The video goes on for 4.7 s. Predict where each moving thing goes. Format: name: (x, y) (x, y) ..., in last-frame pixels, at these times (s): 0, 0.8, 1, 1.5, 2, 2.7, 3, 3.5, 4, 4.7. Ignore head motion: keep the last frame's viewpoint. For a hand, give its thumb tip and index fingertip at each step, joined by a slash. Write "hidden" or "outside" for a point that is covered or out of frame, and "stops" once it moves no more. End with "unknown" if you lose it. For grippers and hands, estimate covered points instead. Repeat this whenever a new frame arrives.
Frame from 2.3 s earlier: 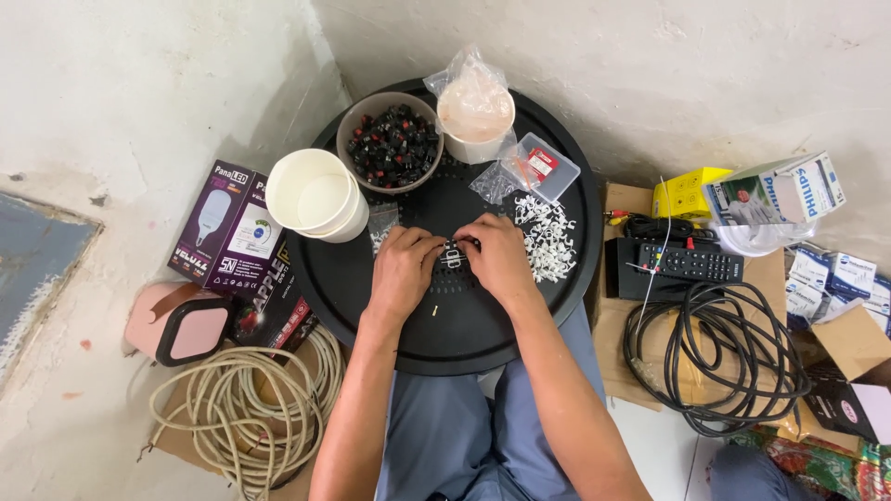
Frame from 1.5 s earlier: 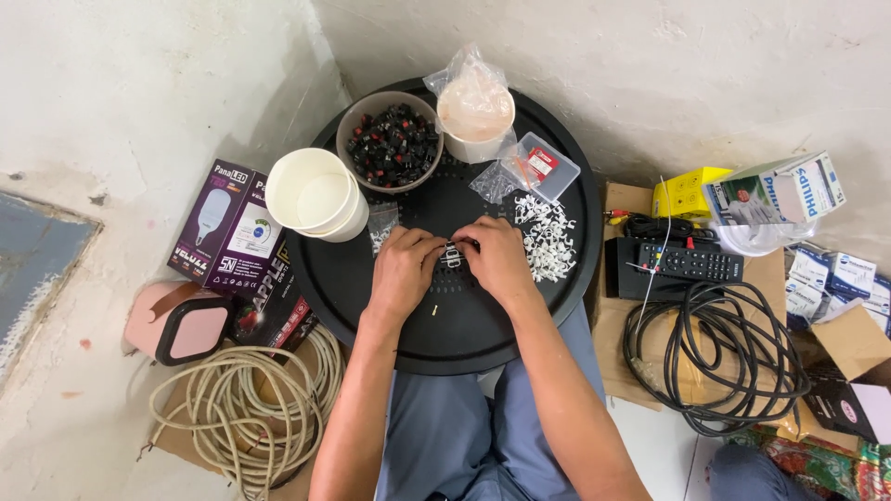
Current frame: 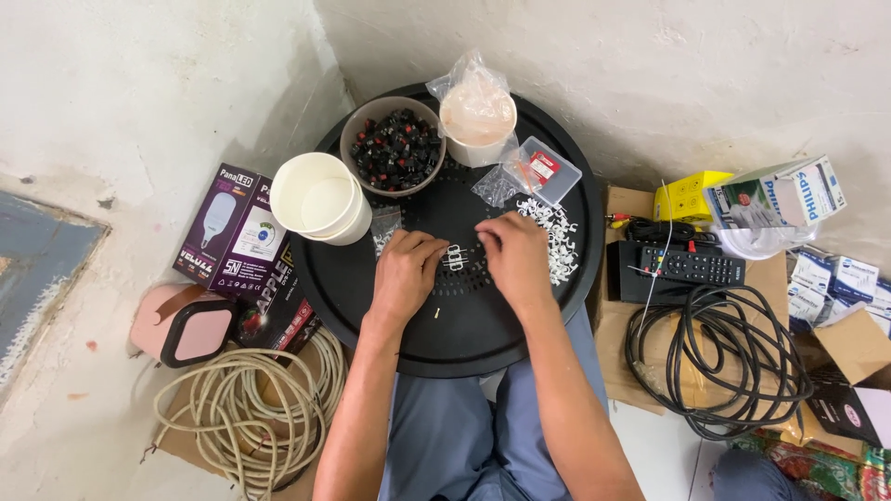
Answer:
small white cable clip: hidden hidden hidden (495, 225) (474, 224) (447, 229) (445, 235) (441, 244) stops
left hand: (441, 248)/(447, 247) (441, 247)/(447, 245) (441, 246)/(447, 245) (440, 247)/(446, 245) (439, 246)/(445, 244) (425, 246)/(445, 229) (421, 250)/(449, 233) (434, 244)/(441, 234) stops
right hand: (484, 234)/(478, 232) (520, 230)/(519, 223) (519, 229)/(518, 222) (515, 229)/(512, 226) (501, 229)/(492, 222) (461, 225)/(451, 220) (473, 227)/(465, 221) (469, 229)/(461, 219) (468, 227)/(461, 224) (458, 245)/(453, 248)

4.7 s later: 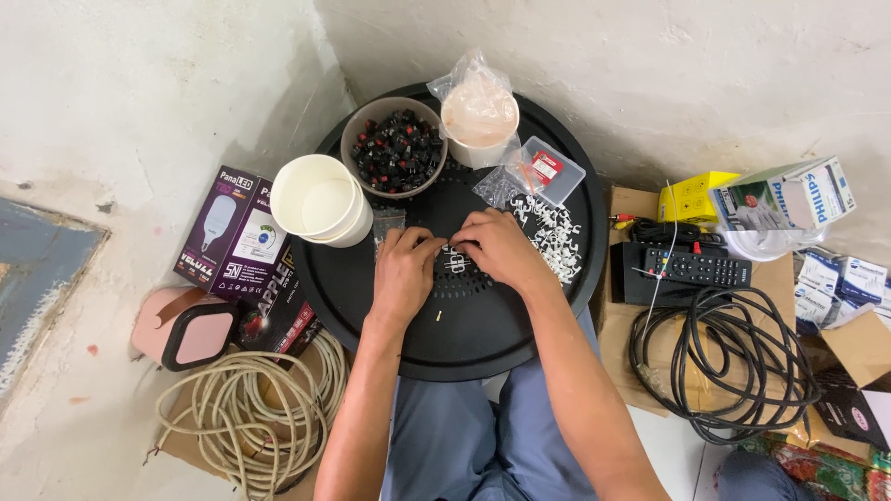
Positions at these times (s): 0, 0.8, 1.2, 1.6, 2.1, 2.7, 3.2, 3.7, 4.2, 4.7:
small white cable clip: hidden (468, 226) (461, 236) stops
small white cable clip: hidden hidden hidden hidden hidden (520, 219) (451, 233) (440, 230) (444, 224) (433, 215)
left hand: (433, 246)/(446, 241) (437, 246)/(446, 239) (438, 243)/(447, 238) (439, 243)/(452, 240) (441, 243)/(452, 237) (444, 244)/(448, 241) (448, 245)/(449, 223) (437, 233)/(441, 222) (438, 229)/(444, 222) (433, 229)/(434, 219)
right hand: (462, 246)/(456, 249) (477, 227)/(471, 222) (469, 236)/(461, 233) (466, 241)/(458, 237) (504, 217)/(501, 211) (520, 223)/(519, 216) (458, 238)/(454, 231) (469, 234)/(461, 225) (475, 226)/(465, 221) (475, 226)/(467, 220)

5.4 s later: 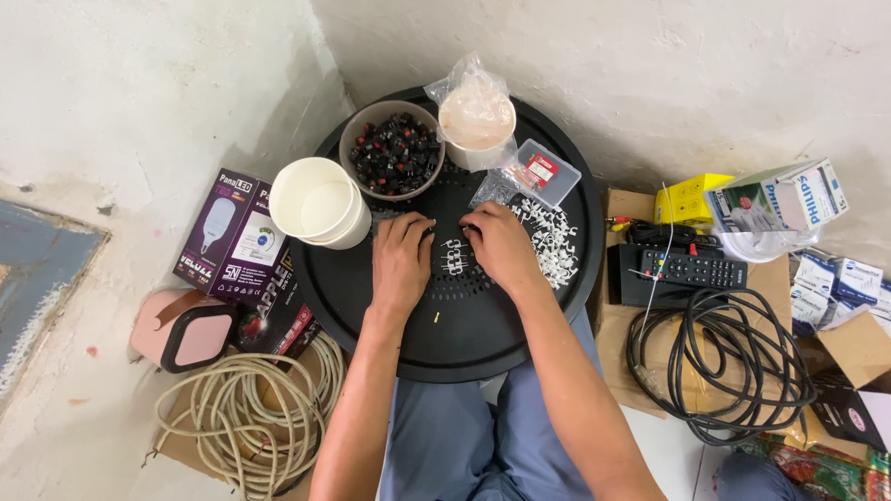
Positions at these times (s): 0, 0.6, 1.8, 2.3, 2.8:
small white cable clip: (429, 228) (424, 232) (445, 235) stops
left hand: (430, 233)/(434, 222) (425, 232)/(427, 226) (435, 239)/(444, 229) (439, 244)/(451, 239) (440, 240)/(446, 233)

